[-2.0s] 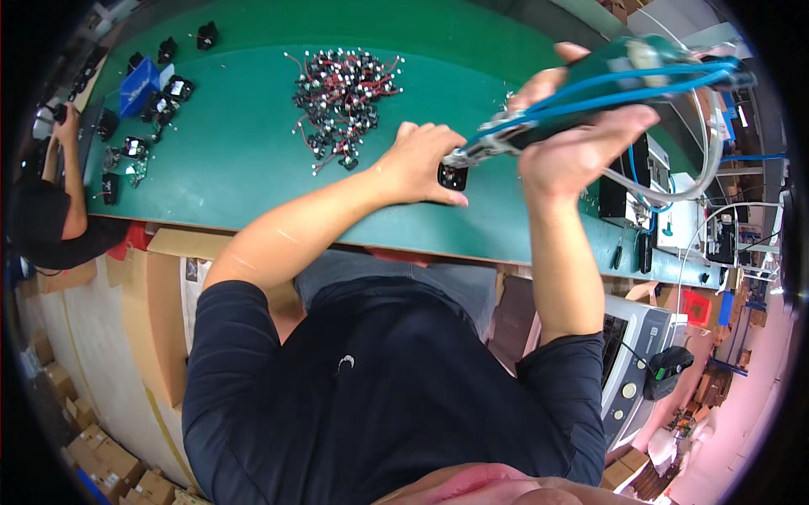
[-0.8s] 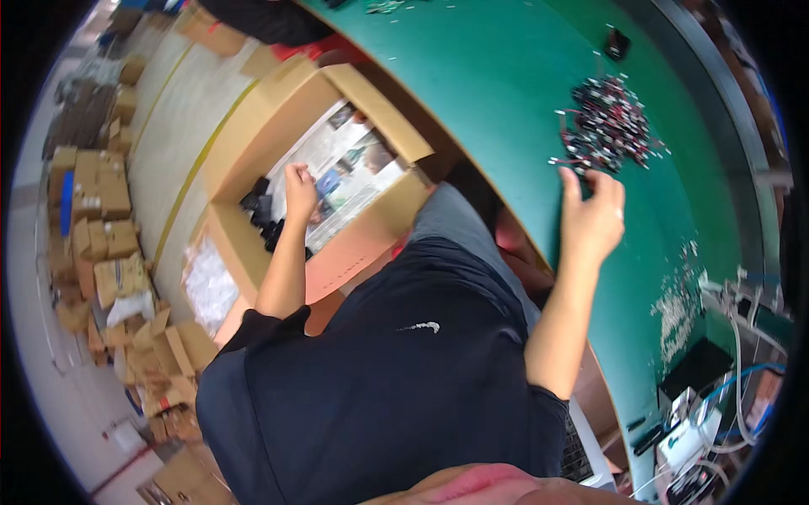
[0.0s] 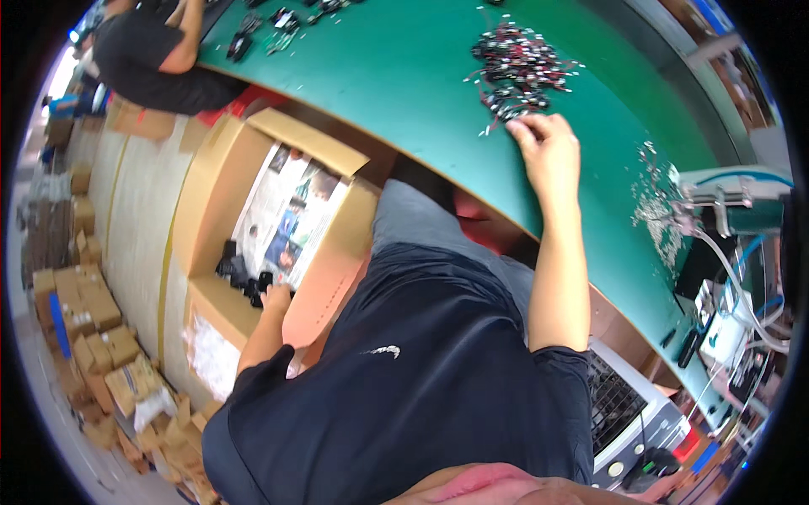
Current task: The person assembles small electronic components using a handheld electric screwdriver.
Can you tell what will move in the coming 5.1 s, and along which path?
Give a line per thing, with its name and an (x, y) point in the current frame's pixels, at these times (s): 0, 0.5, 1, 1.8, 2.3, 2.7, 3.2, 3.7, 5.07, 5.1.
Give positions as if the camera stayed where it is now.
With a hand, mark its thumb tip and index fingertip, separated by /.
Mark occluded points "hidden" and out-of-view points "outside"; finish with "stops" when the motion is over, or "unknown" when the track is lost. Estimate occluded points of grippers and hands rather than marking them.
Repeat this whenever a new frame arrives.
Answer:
green electric screwdriver with blue hoses: (753, 217) (753, 217) (753, 217) (753, 217) (753, 217) (753, 217) (768, 220) (737, 204) (726, 200) (726, 200)
black plastic housing: (267, 282) (330, 185) (511, 119) (576, 172) (581, 192) stops
small black component with red wire: (531, 128) (555, 150) (582, 237) (582, 225) (577, 196) (579, 191) (583, 186) hidden (583, 191) (583, 190)
left hand: (295, 296)/(288, 290) (328, 177)/(351, 152) (530, 127)/(537, 109) (559, 203)/(613, 158) (570, 205)/(611, 174) (568, 204)/(615, 171) (578, 211)/(596, 177) (576, 217)/(586, 182) (576, 215)/(608, 171) (576, 215)/(608, 171)
right hand: (516, 130)/(526, 126) (538, 144)/(549, 139) (574, 229)/(585, 223) (579, 234)/(587, 228) (581, 201)/(589, 196) (583, 204)/(587, 192) unknown

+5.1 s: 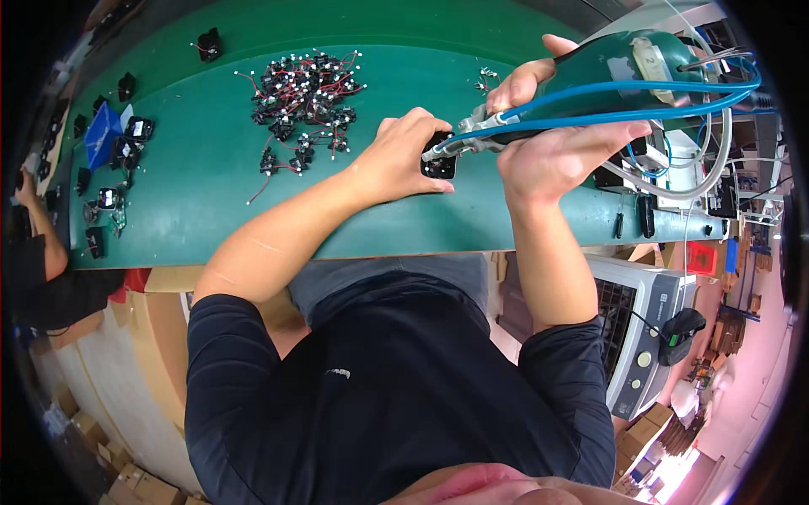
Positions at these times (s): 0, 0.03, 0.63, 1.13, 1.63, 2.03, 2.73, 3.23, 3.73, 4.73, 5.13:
green electric screwdriver with blue hoses: (594, 86) (594, 85) (591, 87) (666, 73) (642, 60) (647, 33) stops
black plastic housing: (439, 155) (438, 155) (439, 154) (418, 88) (303, 27) (279, 28) stops
black plastic housing: hidden hidden hidden hidden hidden hidden (260, 391) (249, 371) (231, 331) (446, 165) (452, 171)
small black component with red wire: hidden hidden hidden hidden hidden hidden (300, 135) (417, 184) (423, 188) (456, 223) (451, 181)
left hand: (445, 191)/(449, 129) (445, 191)/(449, 129) (446, 191)/(449, 130) (417, 115)/(420, 58) (314, 11)/outside (172, 283)/(160, 277) (294, 393)/(273, 386) (287, 402)/(276, 395) (240, 351)/(226, 335) (443, 205)/(461, 128) (451, 201)/(463, 145)
right hand: (659, 164)/(547, 41) (658, 164)/(545, 42) (652, 151)/(531, 45) (759, 130)/(680, 16) (620, 115)/(651, 94) (288, 174)/(270, 164) (305, 145)/(291, 122) (419, 205)/(437, 167) (411, 195)/(416, 177) (466, 232)/(464, 221) (459, 185)/(463, 177)

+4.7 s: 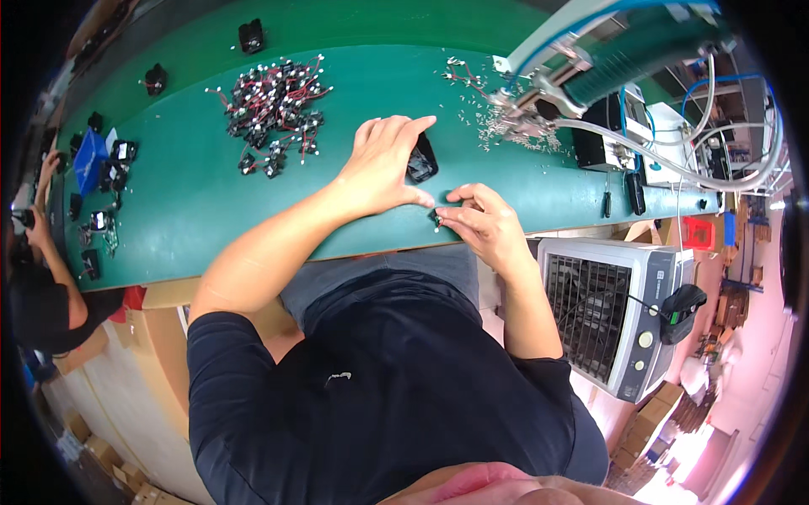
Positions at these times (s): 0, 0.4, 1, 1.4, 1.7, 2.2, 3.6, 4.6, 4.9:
green electric screwdriver with blue hoses: (617, 66) (617, 66) (617, 66) (613, 35) (581, 58) (582, 74) stops
small black component with red wire: (436, 216) (426, 174) (423, 174) (416, 152) (419, 160) hidden hidden hidden hidden
left hand: (422, 200)/(432, 120) (430, 194)/(436, 137) (424, 190)/(438, 132) (418, 175)/(421, 128) (420, 182)/(413, 154) (420, 179)/(413, 156) unknown
right hand: (447, 224)/(443, 213) (435, 177)/(437, 168) (433, 181)/(433, 163) (653, 21)/(650, 2) (695, 79)/outside (674, 138)/(532, 17) (651, 142)/(525, 33) (654, 144)/(528, 32) (656, 147)/(538, 32)

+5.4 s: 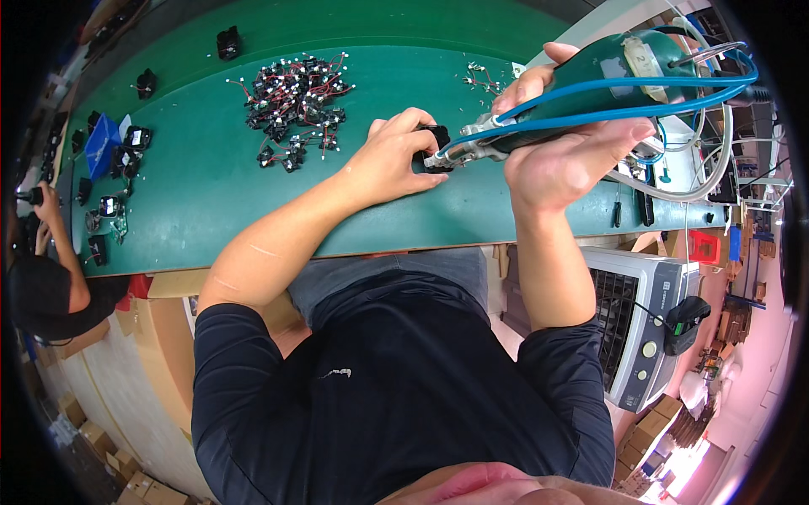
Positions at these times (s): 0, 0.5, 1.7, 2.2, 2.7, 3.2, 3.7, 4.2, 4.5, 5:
green electric screwdriver with blue hoses: (588, 91) (605, 85) (594, 91) (577, 87) (593, 59) (594, 56) (575, 73) (577, 75) (558, 67) outside
black plastic housing: (431, 150) (432, 156) (431, 150) (430, 148) (432, 154) (437, 152) (436, 153) (435, 157) (431, 153) (384, 86)
left hand: (436, 182)/(429, 156) (440, 188)/(443, 150) (437, 182)/(431, 153) (436, 181)/(426, 153) (440, 182)/(447, 124) (444, 186)/(447, 120) (446, 188)/(449, 121) (445, 191)/(446, 123) (441, 188)/(444, 119) (386, 110)/(387, 40)
right hand: (668, 152)/(552, 44) (680, 153)/(565, 31) (668, 158)/(553, 41) (660, 144)/(544, 37) (690, 101)/(568, 11) (705, 97)/outside (659, 126)/(534, 25) (658, 126)/(530, 31) (647, 126)/(519, 33) (672, 16)/outside

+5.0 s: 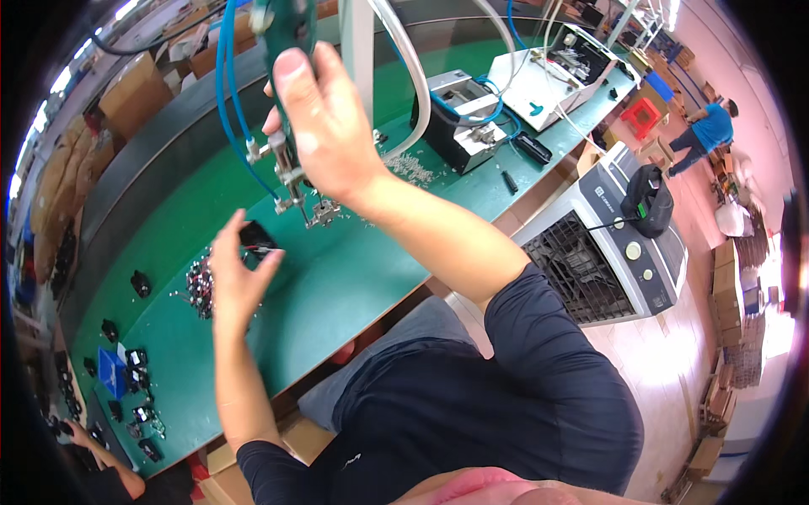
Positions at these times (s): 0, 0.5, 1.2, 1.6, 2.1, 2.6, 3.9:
green electric screwdriver with blue hoses: (288, 50) (302, 92) stops
black plastic housing: (258, 242) (188, 222) (174, 243) (163, 264) stops
black plastic housing: hidden hidden hidden hidden outside outside (282, 247)
small black component with red wire: hidden hidden hidden hidden hidden (229, 320) (335, 271)
left hand: (274, 256)/(238, 210) (191, 234)/(171, 205) (325, 486)/(313, 491) (374, 496)/(349, 504) outside outside (306, 258)/(272, 223)
right hand: (285, 64)/(278, 75) (436, 469)/(419, 418) (392, 496)/(372, 466) (239, 369)/(219, 367) (229, 313)/(221, 308) (230, 325)/(225, 318) (340, 282)/(338, 269)

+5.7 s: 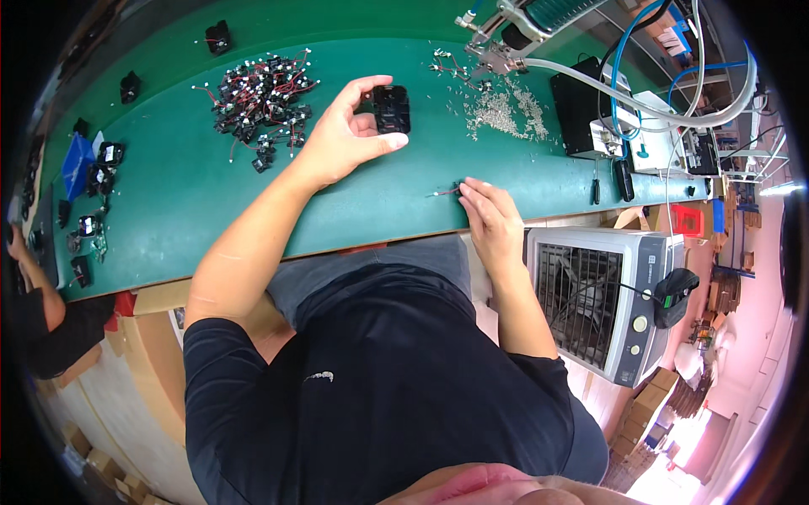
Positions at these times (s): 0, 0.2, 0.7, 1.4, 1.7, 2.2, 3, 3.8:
green electric screwdriver with blue hoses: (550, 13) (550, 13) (550, 13) (550, 13) (550, 13) (550, 13) (550, 13) (585, 18)
black plastic housing: (391, 110) (380, 98) (416, 151) (416, 148) (412, 144) (410, 145) (405, 146) (402, 142)
small black component with red wire: (458, 189) (464, 193) (426, 176) (412, 162) (408, 161) (405, 159) (404, 158) (400, 153)
left hand: (405, 144)/(394, 80) (393, 129)/(376, 64) (412, 183)/(423, 121) (414, 185)/(421, 122) (410, 176)/(417, 116) (407, 176)/(415, 119) (403, 173)/(414, 119) (407, 172)/(403, 137)
right hand: (463, 198)/(467, 187) (464, 200)/(468, 187) (437, 185)/(441, 172) (420, 173)/(426, 165) (419, 169)/(418, 157) (416, 168)/(415, 162) (417, 162)/(419, 159) unknown

